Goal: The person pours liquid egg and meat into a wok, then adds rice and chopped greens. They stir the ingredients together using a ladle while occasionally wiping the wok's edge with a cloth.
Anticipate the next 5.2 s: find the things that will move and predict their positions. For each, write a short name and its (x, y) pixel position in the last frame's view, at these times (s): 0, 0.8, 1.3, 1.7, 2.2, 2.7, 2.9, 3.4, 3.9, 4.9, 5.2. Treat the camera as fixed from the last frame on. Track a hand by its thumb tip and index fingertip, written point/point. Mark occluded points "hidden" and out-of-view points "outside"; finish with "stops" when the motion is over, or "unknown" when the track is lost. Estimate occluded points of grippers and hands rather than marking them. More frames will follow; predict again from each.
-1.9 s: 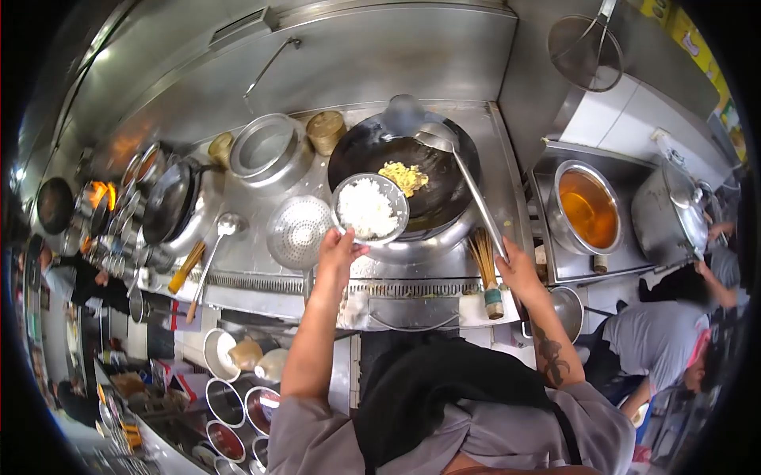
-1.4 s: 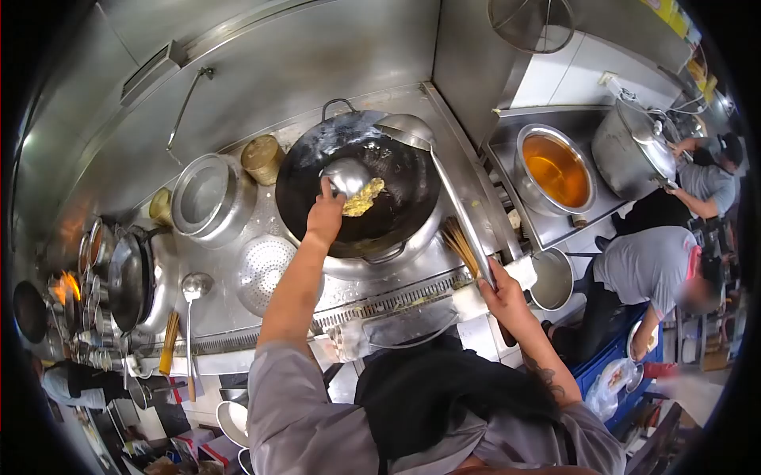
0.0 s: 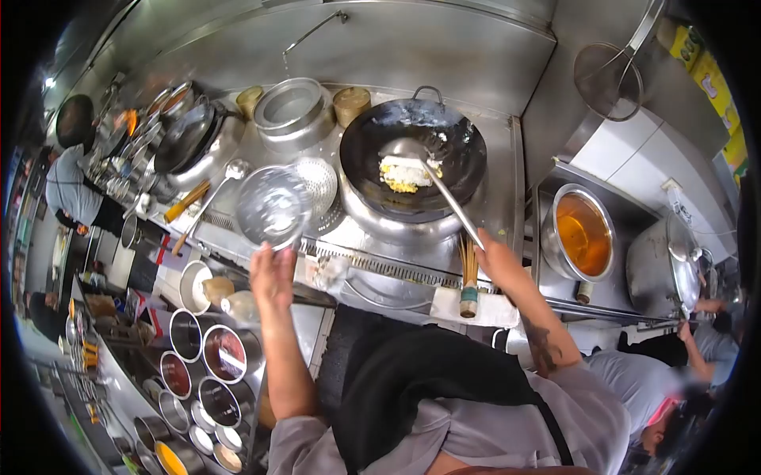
long steel ladle with wooden handle: (440, 186) (441, 167) (438, 175) (443, 178) (423, 187) (427, 172) (430, 175) (430, 202) (432, 185) (431, 184) (430, 204)
white cloth: (325, 272) (325, 272) (325, 272) (331, 267) (330, 261) (397, 217) (391, 214) (394, 215) (393, 213) (392, 217) (388, 221)
left hand: (265, 247)/(267, 250) outside (286, 422)/(292, 423) (338, 283)/(317, 262) (330, 257)/(333, 250) (385, 193)/(404, 202) (390, 196)/(396, 199) (398, 199)/(400, 202) (397, 198)/(399, 201) (395, 205)/(396, 207) (390, 209)/(392, 210)
right hand: (478, 247)/(483, 229) (474, 219)/(476, 208) (471, 216)/(472, 206) (478, 232)/(479, 217) (453, 244)/(459, 232) (446, 234)/(456, 225) (450, 238)/(459, 227) (454, 262)/(462, 250) (454, 244)/(461, 233) (456, 239)/(461, 230) (479, 266)/(481, 245)

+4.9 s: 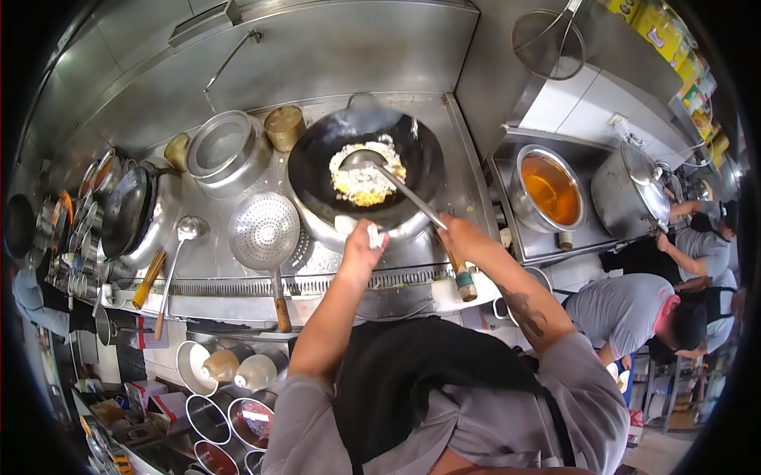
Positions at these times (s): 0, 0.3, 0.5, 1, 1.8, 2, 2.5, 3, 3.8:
long steel ladle with wooden handle: (404, 190) (418, 214) (425, 211) (440, 169) (414, 213) (425, 212) (426, 232) (445, 167) (408, 106)
black wok: (366, 169) (366, 176) (371, 176) (365, 163) (372, 176) (375, 178) (374, 186) (365, 172) (363, 165)
white cloth: (369, 233) (369, 239) (375, 241) (366, 229) (373, 246) (374, 241) (377, 261) (360, 238) (410, 337)
left hand: (371, 221)/(372, 222) (370, 227)/(372, 227) (376, 236)/(379, 237) (368, 217)/(369, 218) (379, 235)/(382, 236) (375, 234)/(377, 236) (374, 235)/(378, 236) (360, 226)/(365, 229) (407, 345)/(402, 339)
right hand: (446, 237)/(447, 227) (485, 260)/(478, 238) (488, 250)/(482, 237) (470, 210)/(472, 204) (486, 250)/(479, 236) (484, 246)/(478, 234) (496, 261)/(489, 250) (478, 226)/(470, 213) (430, 47)/(435, 59)

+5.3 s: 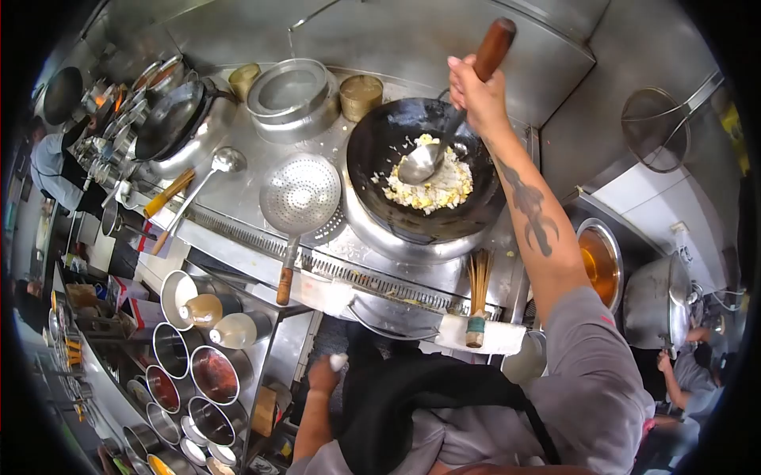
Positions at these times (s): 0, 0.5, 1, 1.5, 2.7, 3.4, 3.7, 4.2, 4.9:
long steel ladle with wooden handle: (453, 126) (469, 151) (500, 175) (496, 142) (422, 126) (472, 134) (486, 118) (519, 106) (465, 109)
black wok: (424, 170) (424, 170) (424, 170) (424, 170) (423, 166) (428, 181) (428, 187) (424, 186) (421, 167)
white cloth: (338, 361) (304, 387) (296, 372) (293, 377) (394, 231) (395, 267) (400, 253) (393, 273) (328, 327)
left hand: (338, 369)/(330, 361) (313, 396)/(302, 392) (307, 379)/(301, 376) (304, 388)/(302, 384) (403, 219)/(407, 224) (404, 269)/(408, 268) (409, 251)/(413, 256) (404, 264)/(408, 268) (339, 324)/(337, 320)
right hand: (454, 66)/(467, 81) (478, 97)/(486, 112) (533, 114)/(535, 127) (539, 103)/(536, 111) (412, 75)/(421, 92) (486, 61)/(496, 76) (508, 8)/(523, 33) (560, 12)/(567, 33) (474, 39)/(480, 53)

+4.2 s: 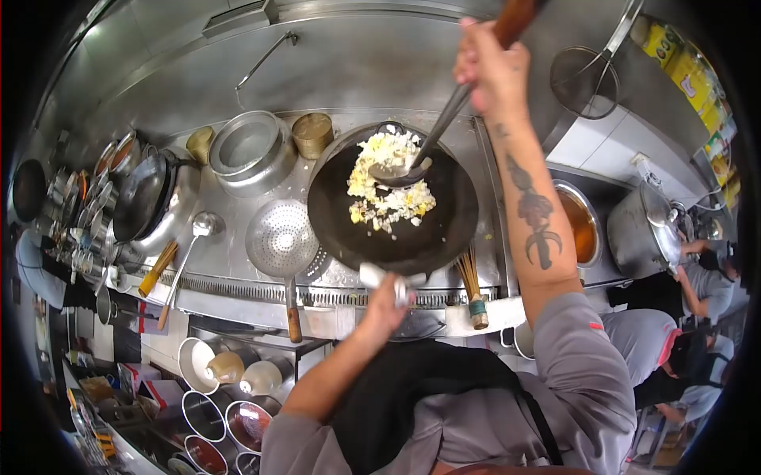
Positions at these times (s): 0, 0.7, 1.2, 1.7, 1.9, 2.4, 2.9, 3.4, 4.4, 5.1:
long steel ladle with wooden handle: (448, 114) (408, 125) (406, 133) (391, 153) (401, 171) (445, 138) (418, 133) (418, 134) (369, 145) (368, 137)
black wok: (392, 199) (385, 184) (385, 184) (385, 184) (388, 187) (389, 212) (390, 210) (382, 220) (369, 178) (370, 179)
white cloth: (388, 283) (345, 348) (328, 370) (384, 258) (383, 247) (396, 295) (384, 288) (369, 312) (371, 242) (371, 242)
left hand: (394, 272)/(399, 274) (354, 342)/(351, 339) (315, 358)/(336, 359) (362, 242)/(388, 247) (379, 230)/(391, 237) (403, 276)/(407, 277) (387, 277)/(393, 278) (384, 291)/(387, 292) (384, 237)/(385, 238) (384, 237)/(387, 239)
right hand: (463, 27)/(472, 42) (401, 63)/(409, 74) (396, 73)/(403, 84) (373, 104)/(387, 118) (383, 123)/(396, 134) (459, 73)/(465, 87) (417, 50)/(429, 66) (425, 68)/(433, 81) (362, 87)/(369, 98) (366, 86)/(375, 99)

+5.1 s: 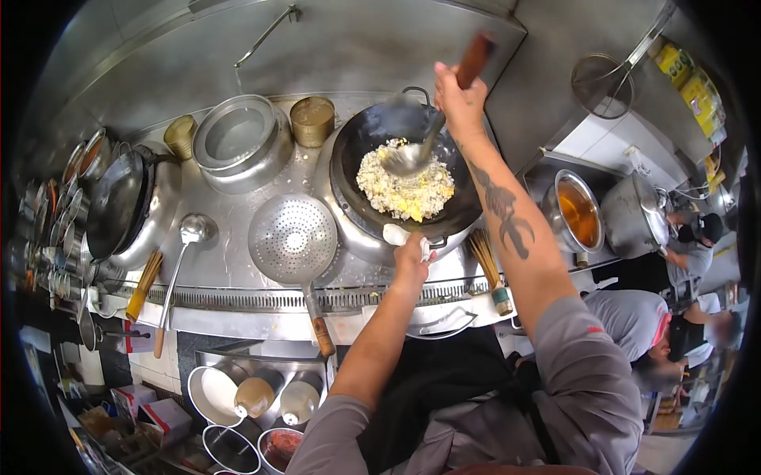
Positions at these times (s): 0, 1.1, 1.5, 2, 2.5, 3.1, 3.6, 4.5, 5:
long steel ladle with wooden handle: (435, 128) (504, 172) (542, 152) (570, 132) (497, 121) (470, 118) (469, 156) (491, 163) (497, 150)
black wok: (407, 171) (433, 191) (436, 193) (431, 200) (416, 176) stops
white cloth: (405, 239) (432, 266) (440, 266) (437, 286) (400, 338) (397, 460) (358, 424) (362, 419) (369, 424)
left hand: (421, 233)/(421, 235) (440, 260)/(442, 261) (446, 264)/(452, 265) (441, 272)/(445, 275) (411, 329)/(408, 329) (381, 429)/(377, 428) (373, 422)/(370, 424) stops
right hand: (438, 70)/(446, 87) (524, 93)/(527, 110) (560, 62)/(564, 82) (596, 65)/(594, 85) (510, 70)/(510, 85) (485, 63)/(489, 77) (465, 99)/(476, 111) (495, 115)/(498, 127) (502, 84)/(506, 95)

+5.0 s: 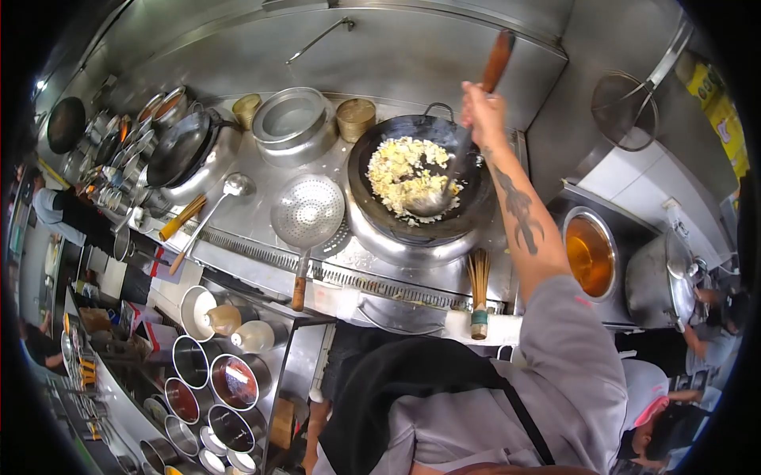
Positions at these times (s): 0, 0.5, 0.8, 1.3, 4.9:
long steel ladle with wooden handle: (461, 152) (438, 142) (445, 135) (427, 141) (458, 162)
white cloth: (316, 394) (320, 413) (320, 410) (322, 407) hidden
left hand: (323, 394)/(322, 395) (327, 403)/(325, 403) (334, 410)/(331, 408) (337, 419)/(334, 419) unknown
right hand: (470, 90)/(475, 101) (436, 87)/(440, 98) (444, 78)/(448, 88) (422, 94)/(429, 105) (448, 120)/(452, 132)

